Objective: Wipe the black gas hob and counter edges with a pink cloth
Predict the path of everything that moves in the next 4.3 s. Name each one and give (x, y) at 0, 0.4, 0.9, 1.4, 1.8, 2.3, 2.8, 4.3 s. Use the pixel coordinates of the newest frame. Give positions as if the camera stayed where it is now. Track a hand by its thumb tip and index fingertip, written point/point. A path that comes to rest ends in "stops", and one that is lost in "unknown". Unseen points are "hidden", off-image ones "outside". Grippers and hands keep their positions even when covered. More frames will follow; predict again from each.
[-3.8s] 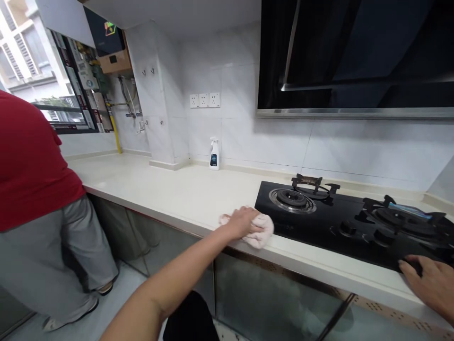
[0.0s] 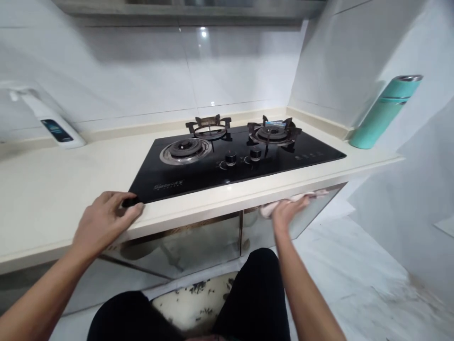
pink cloth: (291, 203) (229, 231) (212, 236) (238, 227) (255, 221) (192, 238) (184, 258) (161, 212)
left hand: (138, 203)/(138, 198) (139, 207)/(140, 201) (146, 210)/(143, 201) (142, 210)/(143, 202) (143, 209)/(143, 202) (147, 210)/(146, 202) (142, 210)/(144, 204) (186, 214)/(181, 188)
right hand: (284, 200)/(303, 193) (230, 232)/(221, 223) (206, 244)/(192, 239) unknown

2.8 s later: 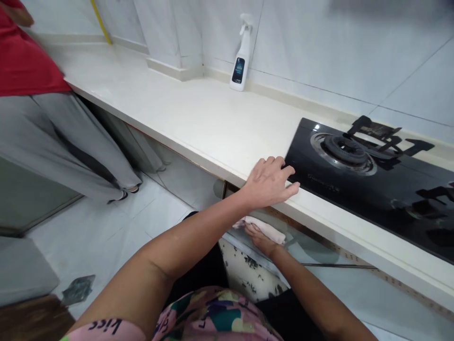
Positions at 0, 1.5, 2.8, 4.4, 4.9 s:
pink cloth: (262, 229) (314, 197) (300, 205) (235, 149) (246, 112)
left hand: (296, 181)/(291, 174) (351, 226)/(359, 194) (304, 229)/(309, 206) (242, 171)/(246, 151) (258, 118)/(255, 114)
right hand: (246, 229)/(244, 224) (376, 189)/(367, 177) (344, 203)/(337, 198) (287, 191)/(287, 173) unknown

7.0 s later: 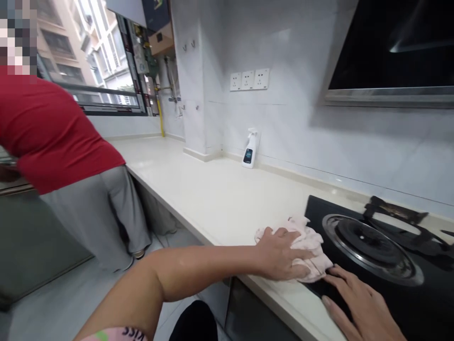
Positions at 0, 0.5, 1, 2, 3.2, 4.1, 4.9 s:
pink cloth: (299, 249) (212, 207) (223, 243) (287, 283) (421, 260) (384, 297) outside
left hand: (314, 273)/(316, 255) (220, 212)/(221, 204) (234, 255)/(234, 235) (251, 260)/(256, 248) (276, 255)/(274, 245) (272, 250)/(272, 239) (343, 318)/(346, 281)

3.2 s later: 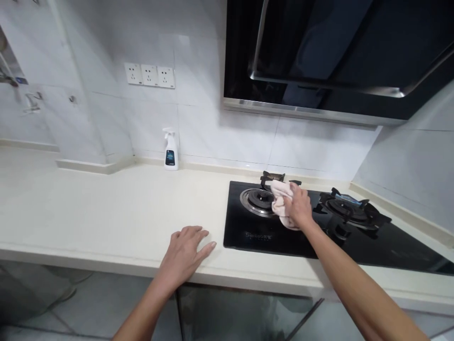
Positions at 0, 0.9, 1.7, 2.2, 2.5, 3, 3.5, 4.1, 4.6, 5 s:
pink cloth: (284, 203) (274, 232) (286, 252) (325, 257) (401, 253) (324, 264) (332, 268) (378, 259) (349, 227) (325, 217)
left hand: (211, 244)/(209, 237) (208, 242)/(206, 233) (258, 259)/(256, 234) (255, 262)/(250, 238) (256, 259)/(251, 238) (256, 255)/(252, 238) (251, 253)/(251, 239) stops
right hand: (284, 199)/(287, 190) (264, 237)/(269, 227) (271, 258)/(277, 247) (317, 259)/(322, 248) (389, 246)/(409, 246) (312, 267)/(324, 265) (326, 269)/(334, 263) (373, 241)/(376, 241) (338, 217)/(338, 215) (322, 218)/(314, 215)

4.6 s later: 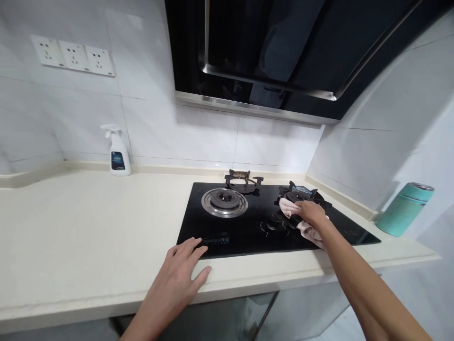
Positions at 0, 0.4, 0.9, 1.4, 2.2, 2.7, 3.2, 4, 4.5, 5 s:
pink cloth: (302, 220) (282, 213) (288, 214) (270, 206) (244, 224) (281, 236) (300, 236) (329, 238) (320, 236) (312, 234)
left hand: (205, 266)/(207, 249) (205, 265)/(207, 248) (204, 266)/(207, 249) (205, 265)/(208, 249) (204, 264)/(206, 248) (205, 266)/(207, 248) (205, 266)/(207, 248) (207, 268)/(206, 246) (204, 265)/(205, 247) (249, 273)/(247, 252)
right hand: (294, 211)/(294, 209) (280, 214)/(274, 212) (286, 227)/(280, 219) (259, 211)/(258, 201) (235, 241)/(236, 222) (275, 244)/(279, 240) (296, 243)/(296, 230) (324, 246)/(327, 235) unknown

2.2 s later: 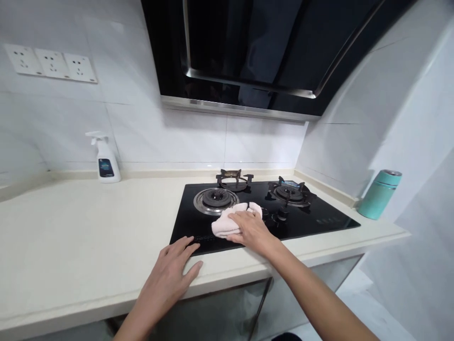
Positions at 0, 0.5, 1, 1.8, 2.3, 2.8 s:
pink cloth: (235, 220) (270, 228) (287, 227) (313, 226) (306, 225) (298, 224)
left hand: (197, 261)/(199, 245) (198, 262)/(199, 246) (198, 262)/(199, 245) (200, 264)/(199, 244) (197, 262)/(197, 245) (240, 265)/(237, 245)
right hand: (226, 237)/(227, 219) (264, 236)/(269, 232) (284, 233)/(284, 221) (309, 234)/(312, 223) unknown

